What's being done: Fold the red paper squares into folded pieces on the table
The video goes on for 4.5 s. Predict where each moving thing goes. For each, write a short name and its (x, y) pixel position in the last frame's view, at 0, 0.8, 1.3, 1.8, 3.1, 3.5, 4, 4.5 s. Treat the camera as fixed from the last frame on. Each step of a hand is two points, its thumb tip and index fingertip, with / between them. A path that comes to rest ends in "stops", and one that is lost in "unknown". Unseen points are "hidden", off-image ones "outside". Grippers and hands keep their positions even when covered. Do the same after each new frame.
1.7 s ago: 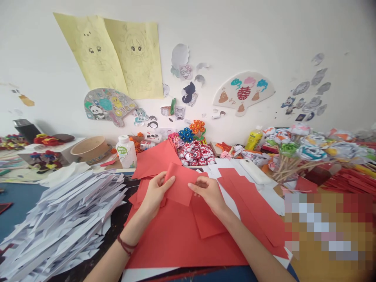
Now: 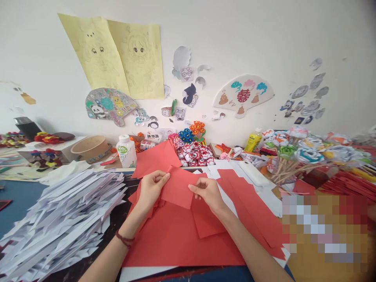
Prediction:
red paper square: (179, 187) (177, 194) (180, 191) (182, 187) (182, 189) (189, 212) (191, 216) (190, 199)
left hand: (171, 175)/(170, 178) (167, 173)/(167, 178) (170, 175)/(170, 182) (172, 178)/(170, 186) (170, 178)/(170, 184) (181, 192)/(182, 198) (182, 194)/(183, 200) (177, 182)/(178, 185)
right hand: (189, 186)/(197, 192) (187, 192)/(197, 195) (190, 187)/(201, 192) (193, 184)/(204, 189) (189, 188)/(185, 184) (187, 188)/(188, 195) (187, 190)/(189, 197) (195, 180)/(194, 184)

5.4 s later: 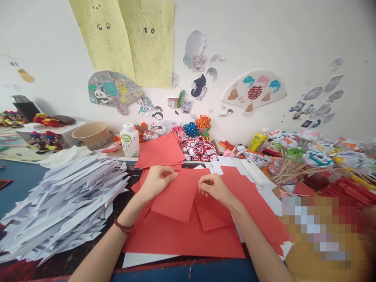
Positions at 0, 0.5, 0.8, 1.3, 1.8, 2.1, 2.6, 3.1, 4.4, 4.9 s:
red paper square: (176, 197) (180, 191) (184, 192) (194, 184) (195, 197) (194, 192) (191, 200) (194, 211) (188, 210) (189, 213)
left hand: (177, 173)/(175, 180) (179, 169)/(177, 177) (183, 172)/(180, 179) (168, 170)/(173, 168) (193, 186)/(195, 171) (192, 183)/(193, 175) (189, 180)/(190, 179) (190, 186)/(190, 190) (188, 185)/(183, 192) (189, 185)/(179, 192)
right hand: (200, 186)/(200, 191) (198, 182)/(190, 186) (194, 183)/(190, 172) (201, 175)/(199, 178) (198, 181)/(196, 175) (198, 180)/(199, 175) (196, 178)/(193, 177) (193, 184)/(194, 192) (196, 184)/(195, 187) (202, 193)/(203, 197)

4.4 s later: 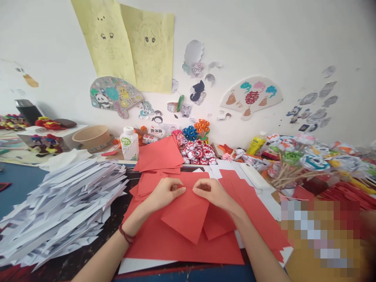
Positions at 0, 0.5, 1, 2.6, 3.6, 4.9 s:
red paper square: (186, 214) (187, 216) (178, 200) (183, 195) (181, 182) (189, 217)
folded red paper piece: hidden hidden hidden hidden (203, 214) (224, 226)
left hand: (187, 188)/(181, 196) (188, 187)/(177, 195) (179, 176)/(168, 184) (183, 179)/(183, 185) (172, 167)/(175, 168) (189, 190)/(189, 194)
right hand: (195, 187)/(194, 190) (201, 196)/(201, 200) (196, 183)/(193, 186) (194, 190)/(188, 181) (194, 186)/(209, 190) (193, 192)/(191, 196)

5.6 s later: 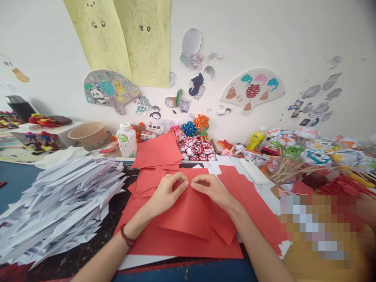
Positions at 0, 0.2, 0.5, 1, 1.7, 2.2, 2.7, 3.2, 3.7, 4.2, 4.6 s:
red paper square: (187, 212) (189, 201) (188, 192) (184, 191) (184, 190) (183, 177) (186, 181) (190, 178) (194, 175) (189, 184) (187, 187)
left hand: (189, 182)/(188, 188) (182, 180)/(181, 182) (176, 179)/(171, 181) (176, 179)/(168, 186) (177, 193)/(166, 202) (174, 178)/(163, 188) (182, 174)/(182, 168) (175, 181)/(188, 166) (189, 180)/(191, 170) (189, 178)/(189, 180) (189, 176)/(188, 177)
right hand: (193, 184)/(191, 187) (196, 179)/(194, 183) (199, 176)/(201, 178) (198, 177)/(201, 184) (198, 177)/(199, 183) (202, 168)/(195, 179) (194, 176)/(193, 180) (196, 174)/(193, 179) (198, 175)/(194, 177) (194, 180)/(191, 182) (193, 180)/(193, 185)

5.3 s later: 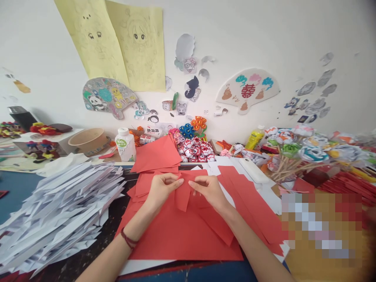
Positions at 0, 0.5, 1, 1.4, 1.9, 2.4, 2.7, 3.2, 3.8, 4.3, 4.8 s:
red paper square: (183, 193) (185, 193) (185, 192) (184, 192) (185, 196) (187, 201) (188, 198) (188, 194) (192, 186) (193, 179) (184, 186)
left hand: (187, 180)/(183, 183) (181, 178)/(187, 180) (183, 181)/(186, 182) (182, 180)/(183, 182) (181, 178)/(181, 185) (179, 176)/(175, 190) (183, 180)/(177, 191) (185, 181)/(178, 192) (188, 183)/(181, 193) (186, 183)/(184, 188) (180, 177)/(180, 184)
right hand: (190, 181)/(193, 191) (193, 179)/(193, 188) (193, 180)/(194, 190) (192, 180)/(192, 189) (191, 181)/(190, 189) (191, 184)/(193, 194) (193, 182)/(197, 193) (194, 179)/(197, 189) (199, 174)/(201, 184) (203, 170)/(203, 179) (192, 184)/(193, 191)

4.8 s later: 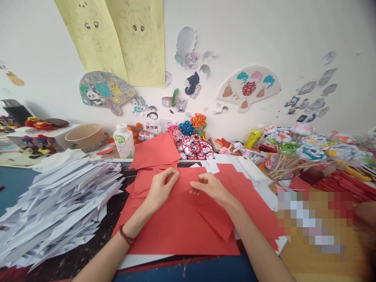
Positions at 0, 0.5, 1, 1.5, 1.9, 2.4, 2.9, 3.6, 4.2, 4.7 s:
red paper square: (183, 183) (187, 195) (191, 184) (189, 182) (188, 196) (189, 201) (174, 175) (189, 176) (189, 179) (185, 202)
left hand: (179, 174)/(179, 181) (186, 184)/(187, 190) (175, 182)/(176, 189) (178, 175)/(178, 180) (181, 183)/(178, 191) (183, 184)/(180, 192) (166, 166)/(164, 173) (187, 185)/(184, 166) (184, 182)/(187, 169) (186, 183)/(186, 184)
right hand: (191, 181)/(192, 188) (191, 182)/(189, 185) (199, 175)/(199, 178) (195, 175)/(194, 178) (191, 185)/(189, 189) (192, 190)/(191, 194) (197, 180)/(197, 184) (190, 178)/(193, 185) (193, 178)/(195, 183) (190, 181)/(190, 186)

